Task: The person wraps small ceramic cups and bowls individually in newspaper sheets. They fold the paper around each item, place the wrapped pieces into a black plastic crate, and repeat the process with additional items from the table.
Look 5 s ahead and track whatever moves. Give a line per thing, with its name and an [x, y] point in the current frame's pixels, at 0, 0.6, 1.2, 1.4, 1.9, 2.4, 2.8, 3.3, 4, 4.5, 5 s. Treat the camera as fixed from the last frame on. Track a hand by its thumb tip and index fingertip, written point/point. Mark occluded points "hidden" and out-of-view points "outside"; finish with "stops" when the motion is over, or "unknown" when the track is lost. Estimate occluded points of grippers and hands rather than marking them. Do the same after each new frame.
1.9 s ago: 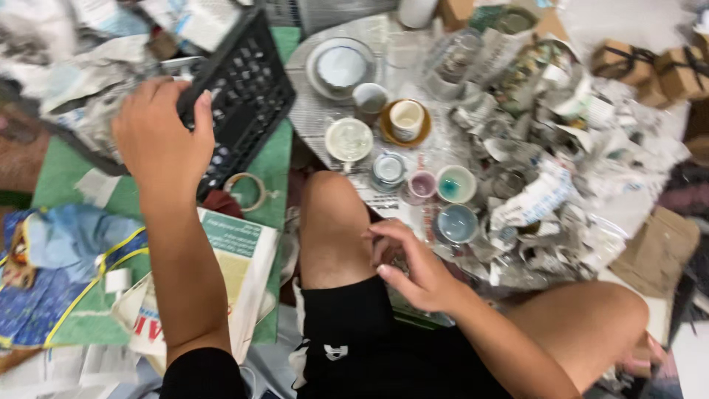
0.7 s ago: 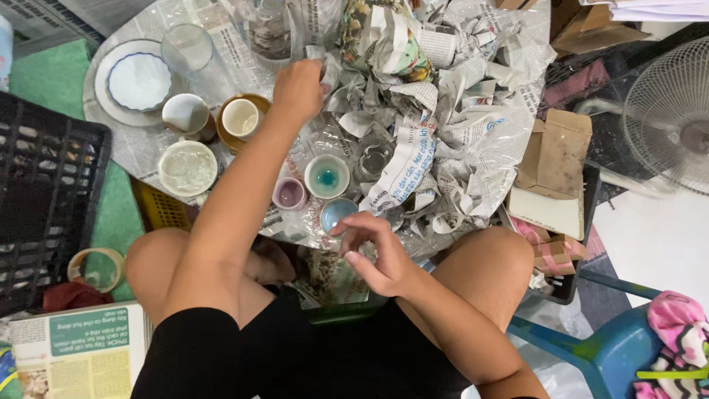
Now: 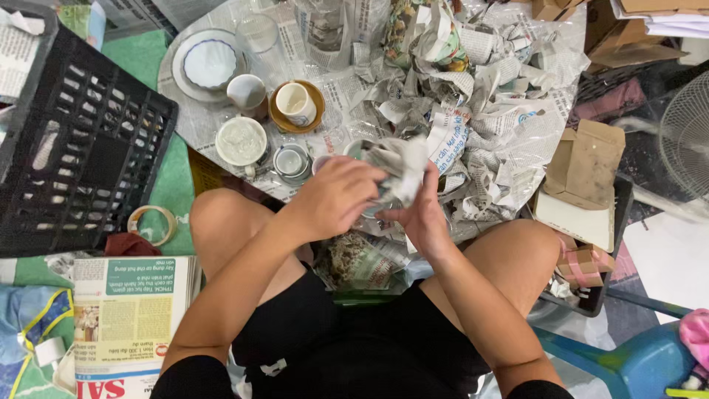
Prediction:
newspaper sheet with light blue text box: [397, 172] [388, 166] [389, 176] [393, 176] [394, 180] [382, 183] [380, 178] [372, 196] [469, 152] [447, 158] [405, 177]
left hand: [371, 205]/[370, 194] [368, 180]/[365, 161] [366, 196]/[370, 175] [364, 189]/[366, 169] [341, 159]/[336, 156] [348, 189]/[345, 176] [344, 175]/[348, 158] [351, 194]/[358, 181] [355, 177]/[349, 166] [361, 169]/[359, 167] [328, 134]/[333, 113]
right hand: [427, 200]/[415, 159] [418, 177]/[398, 165] [374, 208]/[402, 172] [388, 207]/[410, 170] [448, 195]/[413, 181] [399, 221]/[406, 208] [440, 197]/[415, 182] [415, 199]/[401, 220] [527, 178]/[508, 149] [506, 178]/[491, 150] [468, 180]/[434, 171]

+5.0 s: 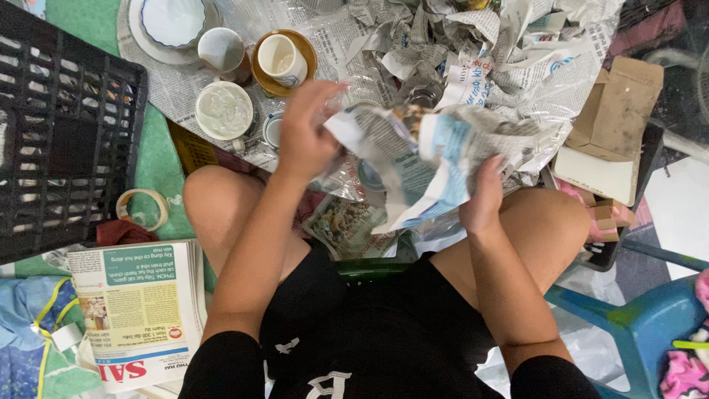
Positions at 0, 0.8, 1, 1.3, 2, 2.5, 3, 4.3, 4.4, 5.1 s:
newspaper sheet with light blue text box: [427, 155] [362, 177] [366, 190] [352, 209] [341, 220] [389, 171] [379, 154] [372, 178] [378, 187] [393, 203]
left hand: [339, 118]/[344, 92] [327, 137]/[320, 139] [345, 153]/[338, 155] [317, 149]/[305, 158] [315, 169]/[315, 162] [298, 129]/[270, 85] [347, 164]/[349, 156] [333, 152]/[334, 123] [367, 186]/[366, 151] [356, 176]/[348, 171]
right hand: [500, 158]/[459, 144] [417, 188]/[434, 134] [391, 223]/[382, 204] [408, 228]/[406, 226] [373, 222]/[383, 156] [448, 159]/[439, 160] [437, 153]/[434, 152] [412, 187]/[432, 141] [404, 198]/[418, 152] [442, 165]/[436, 158]

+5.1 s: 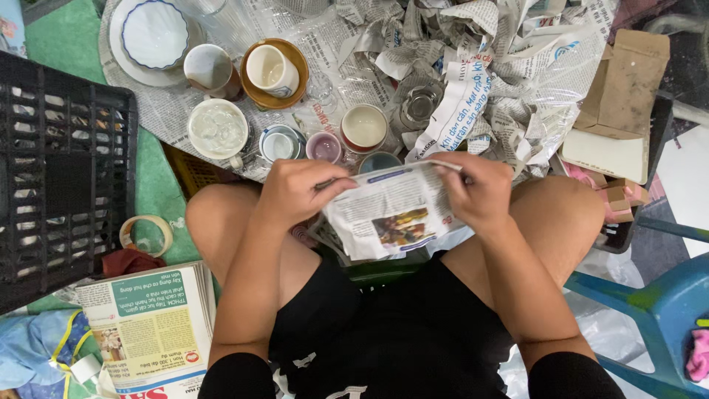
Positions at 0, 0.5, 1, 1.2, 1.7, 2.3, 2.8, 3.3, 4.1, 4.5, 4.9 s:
newspaper sheet with light blue text box: [393, 208] [384, 219] [380, 167] [378, 178] [387, 179] [384, 184] [397, 200] [389, 212] [388, 168] [390, 165] [383, 173]
left hand: [352, 184]/[344, 179] [376, 205]/[369, 194] [345, 156]/[340, 147] [345, 160]/[343, 158] [328, 170]/[349, 171] [380, 187]/[376, 177] [374, 187]/[372, 179] [384, 207]/[382, 196] [364, 163]/[365, 147] [347, 167]/[362, 168] [352, 173]/[361, 162]
right hand: [441, 164]/[434, 157] [404, 197]/[403, 180] [408, 177]/[422, 142] [409, 170]/[409, 151] [439, 154]/[423, 142] [397, 184]/[396, 164] [427, 157]/[424, 156] [411, 169]/[402, 164] [418, 154]/[416, 145] [437, 143]/[417, 132] [408, 163]/[403, 149]

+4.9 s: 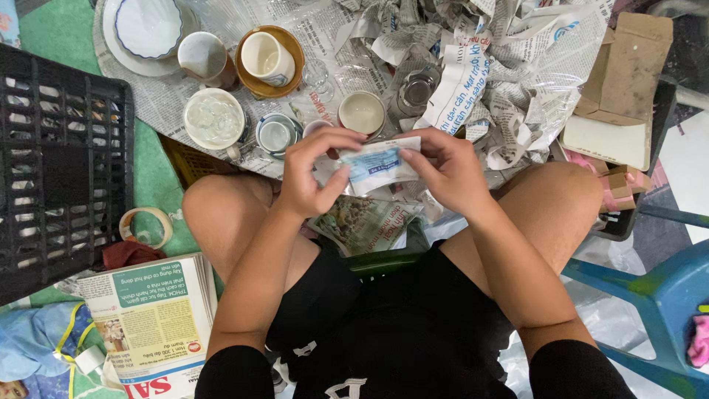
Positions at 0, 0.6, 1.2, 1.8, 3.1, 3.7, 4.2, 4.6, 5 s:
newspaper sheet with light blue text box: [379, 165] [389, 188] [382, 174] [376, 161] [372, 164] [74, 179] outside hidden hidden
left hand: [346, 165]/[355, 153] [377, 185]/[374, 172] [362, 169]/[367, 160] [355, 167]/[363, 144] [363, 155]/[363, 152] [53, 195]/[35, 186] outside outside [144, 136]/[118, 97]
right hand: [404, 154]/[399, 140] [401, 162]/[396, 151] [407, 167]/[396, 156] [393, 158]/[398, 115] [385, 158]/[383, 155] [336, 239]/[311, 207] [270, 260]/[250, 234] [273, 254]/[253, 233] [336, 218]/[319, 205]

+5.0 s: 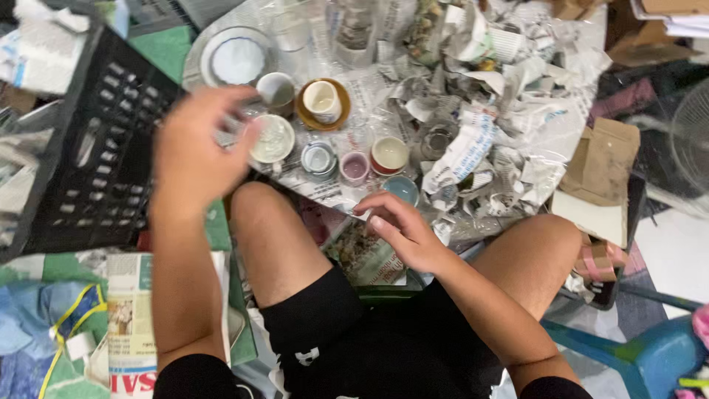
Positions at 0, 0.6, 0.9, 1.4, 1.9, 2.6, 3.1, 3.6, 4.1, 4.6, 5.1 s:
newspaper sheet with blue 'Linh hoat' headline: [428, 149] [428, 149] [428, 149] [433, 146] [438, 134] [380, 149] [407, 183] [411, 181] [405, 206] [407, 191] [331, 107]
left hand: [257, 125]/[251, 96] [388, 157]/[394, 132] [398, 164]/[408, 141] [400, 167]/[410, 147] [392, 155]/[403, 157] [387, 179]/[363, 127] [393, 204]/[407, 155] [385, 178]/[401, 164] [390, 177]/[407, 194] [388, 169]/[394, 183] [302, 105]/[309, 97]
right hand: [374, 220]/[360, 209] [434, 163]/[446, 137] [423, 166]/[447, 129] [421, 170]/[449, 132] [429, 164]/[458, 135] [464, 177]/[445, 163] [425, 224]/[424, 191] [479, 160]/[442, 157] [435, 205]/[424, 192] [437, 199]/[434, 184] [447, 164]/[452, 152]

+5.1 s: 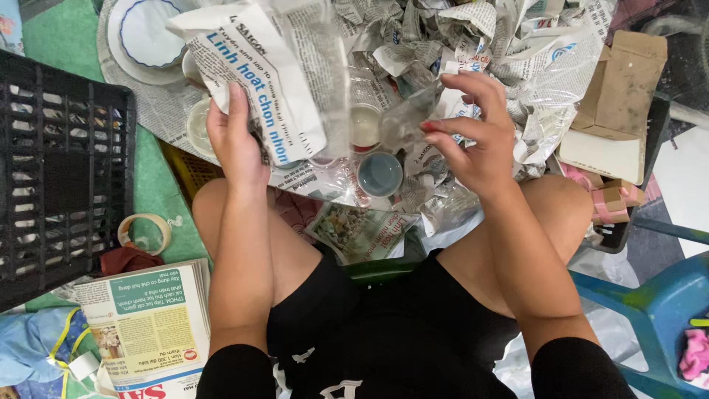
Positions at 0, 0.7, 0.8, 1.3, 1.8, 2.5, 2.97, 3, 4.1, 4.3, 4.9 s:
newspaper sheet with blue 'Linh hoat' headline: [271, 83] [308, 101] [320, 110] [358, 131] [383, 174] [376, 163] [372, 164] [372, 170] [402, 185] [379, 198] [370, 141]
small clear drinking glass: [410, 120] [415, 99] [411, 102] [413, 106] [414, 111] [414, 111] [414, 111] [414, 111] [414, 111] [414, 111] hidden
left hand: [232, 89]/[242, 73] [288, 110]/[270, 82] [304, 118]/[285, 88] [340, 146]/[324, 115] [356, 178]/[355, 164] [350, 170]/[343, 148] [344, 148]/[339, 136] [343, 148]/[340, 136] [349, 165]/[343, 155] [362, 177]/[355, 171] [321, 132]/[310, 139]
right hand: [423, 140]/[428, 125] [399, 133]/[405, 121] [400, 135]/[405, 123] [412, 136]/[405, 113] [408, 197]/[407, 157] [417, 161]/[422, 150] [414, 159]/[416, 132] [412, 162]/[416, 127] [427, 134]/[421, 129] [401, 161]/[395, 143] [396, 162]/[414, 101]

